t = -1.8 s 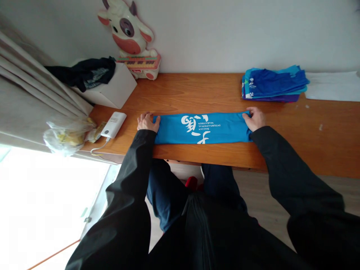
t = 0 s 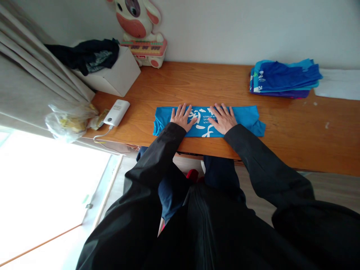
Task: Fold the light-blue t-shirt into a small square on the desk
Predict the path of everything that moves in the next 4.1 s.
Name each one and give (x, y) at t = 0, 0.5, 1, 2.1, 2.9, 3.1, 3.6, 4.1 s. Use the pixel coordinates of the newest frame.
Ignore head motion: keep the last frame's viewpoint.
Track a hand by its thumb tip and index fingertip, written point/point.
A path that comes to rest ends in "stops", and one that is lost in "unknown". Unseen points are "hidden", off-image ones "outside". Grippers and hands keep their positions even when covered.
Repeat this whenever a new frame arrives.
left hand: (196, 118)/(191, 106) (186, 117)/(179, 106) stops
right hand: (210, 118)/(211, 106) (226, 116)/(230, 104) unknown

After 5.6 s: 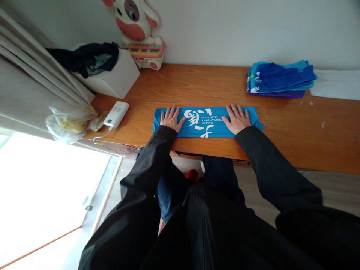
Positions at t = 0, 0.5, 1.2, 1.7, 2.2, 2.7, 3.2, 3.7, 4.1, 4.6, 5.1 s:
left hand: (184, 118)/(178, 107) (184, 118)/(178, 108) (184, 118)/(178, 107) (184, 118)/(178, 107) (184, 118)/(179, 107) (184, 118)/(179, 107) (184, 119)/(178, 108) (152, 116)/(149, 113) (154, 147)/(149, 149) (163, 133)/(141, 130) (162, 140)/(144, 134)

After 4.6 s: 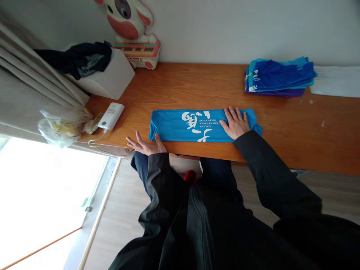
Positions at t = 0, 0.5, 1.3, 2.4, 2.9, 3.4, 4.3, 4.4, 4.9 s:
light-blue t-shirt with white print: (204, 126) (206, 129) (205, 132) (205, 133) (205, 132) (203, 135) (190, 129) (196, 123) (207, 129)
left hand: (159, 134)/(137, 132) (158, 141)/(140, 136) (162, 142)/(136, 142) (160, 145)/(138, 149) (160, 145)/(159, 151) (152, 147)/(154, 148) (154, 114)/(150, 124) (195, 118)/(189, 128) (185, 128)/(185, 121)
right hand: (222, 121)/(226, 107) (222, 123)/(227, 111) (222, 125)/(226, 111) (222, 125)/(226, 112) (221, 125)/(225, 112) (221, 127)/(223, 113) (229, 108)/(204, 112) (229, 108)/(206, 114) (213, 128)/(212, 119)

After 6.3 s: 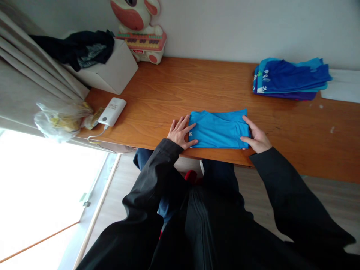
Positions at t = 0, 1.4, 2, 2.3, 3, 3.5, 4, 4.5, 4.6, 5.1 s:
right hand: (239, 137)/(243, 115) (236, 126)/(243, 125) (234, 132)/(237, 131) (236, 130)/(241, 119) unknown

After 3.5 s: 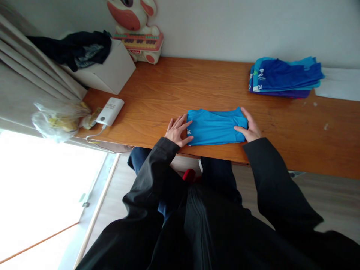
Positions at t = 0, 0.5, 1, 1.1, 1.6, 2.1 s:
left hand: (193, 138)/(191, 121) (189, 141)/(191, 122) (189, 144)/(192, 124) (190, 145)/(192, 123) (188, 143)/(191, 122) (190, 134)/(191, 122)

